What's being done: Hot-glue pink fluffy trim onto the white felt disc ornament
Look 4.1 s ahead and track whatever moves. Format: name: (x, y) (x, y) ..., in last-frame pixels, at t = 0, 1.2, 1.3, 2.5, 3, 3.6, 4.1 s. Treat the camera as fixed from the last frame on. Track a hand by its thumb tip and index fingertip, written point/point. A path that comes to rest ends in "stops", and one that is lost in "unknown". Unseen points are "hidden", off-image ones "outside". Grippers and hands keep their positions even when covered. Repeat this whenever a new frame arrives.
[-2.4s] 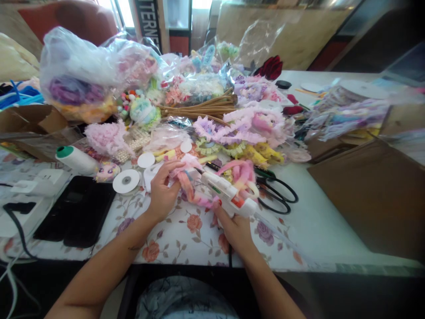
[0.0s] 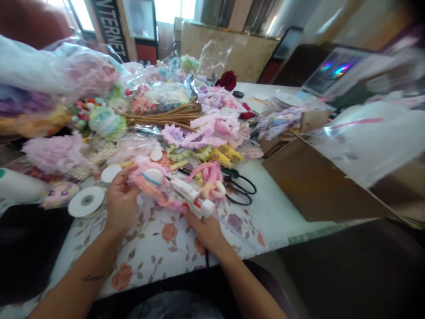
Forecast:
white hot glue gun: (193, 198) (271, 179) stops
white felt disc ornament with pink fluffy trim: (153, 177) (157, 180) (157, 180) (155, 181) (162, 192) (164, 194) (166, 193)
left hand: (147, 181)/(137, 166) (151, 182)/(145, 168) (150, 182)/(145, 168) (151, 181)/(153, 172) (160, 191)/(160, 176) (162, 191)/(161, 176) (162, 190)/(165, 179)
right hand: (187, 210)/(187, 219) (281, 197)/(287, 197) (270, 198)/(270, 198) (158, 186)/(156, 186) (164, 174)/(164, 178) (171, 175)/(170, 175) (173, 175)/(172, 176)

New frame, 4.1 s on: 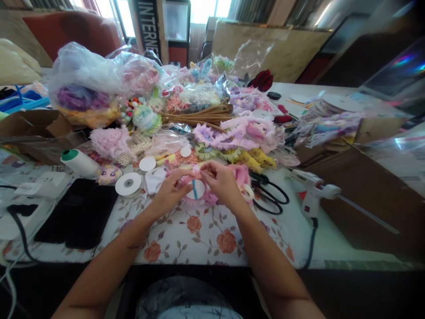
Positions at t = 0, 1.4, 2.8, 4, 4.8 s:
left hand: (193, 184)/(196, 175) (192, 182)/(193, 171) (188, 176)/(187, 167) (191, 182)/(190, 166) (192, 183)/(194, 174)
right hand: (203, 172)/(201, 173) (205, 175)/(206, 174) (198, 184)/(196, 172) stops

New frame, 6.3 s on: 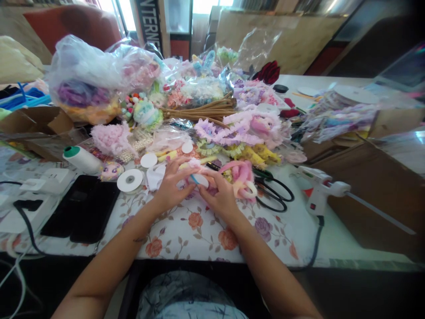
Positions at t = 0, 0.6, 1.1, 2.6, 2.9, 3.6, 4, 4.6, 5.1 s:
left hand: (195, 182)/(198, 170) (196, 182)/(198, 167) (197, 185)/(198, 170) (198, 183)/(198, 168) (198, 184)/(197, 169) (194, 180)/(195, 172) (193, 178)/(196, 171) (186, 171)/(187, 170) (190, 177)/(189, 178)
right hand: (201, 185)/(200, 173) (201, 183)/(205, 169) (200, 184)/(203, 171) (205, 180)/(212, 170) (205, 180)/(213, 171) (201, 184)/(206, 173) (201, 183)/(205, 172) (199, 187)/(202, 176) (199, 190)/(200, 177)

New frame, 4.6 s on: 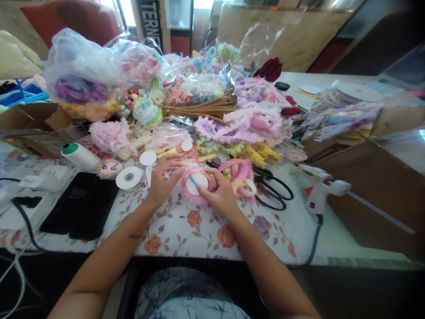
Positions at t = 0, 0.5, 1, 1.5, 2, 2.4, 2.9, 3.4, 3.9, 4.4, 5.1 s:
left hand: (186, 168)/(186, 168) (190, 175)/(189, 175) (189, 176)/(186, 178) (189, 173)/(188, 173) (190, 176)/(189, 176) (189, 175)/(189, 177) (187, 172)/(188, 173) (190, 175)/(189, 175) (190, 175)/(190, 176) (190, 173)/(190, 172) (191, 174)/(192, 175)

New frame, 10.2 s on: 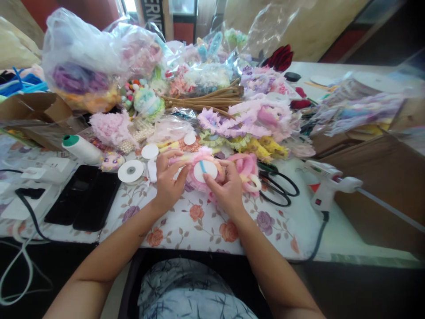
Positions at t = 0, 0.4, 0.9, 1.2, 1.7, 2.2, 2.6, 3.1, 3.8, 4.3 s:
white felt disc ornament with pink fluffy trim: (205, 171) (204, 173) (204, 172) (207, 169) (206, 171) (205, 171) (202, 172) (207, 171) (206, 169) (217, 162)
left hand: (190, 166)/(192, 162) (192, 167)/(195, 167) (191, 166)/(195, 162) (192, 168)/(194, 162) (189, 168)/(187, 159) (195, 171)/(195, 162) (203, 184)/(214, 176) (198, 179)/(209, 163) (209, 188)/(226, 180) (200, 183)/(208, 160)
right hand: (205, 174)/(213, 163) (205, 176)/(213, 165) (204, 175)/(213, 164) (207, 172)/(216, 161) (206, 173)/(219, 154) (206, 174)/(213, 161) (206, 177)/(206, 164) (207, 174)/(212, 160) (213, 175)/(211, 161) (218, 163)/(229, 155)

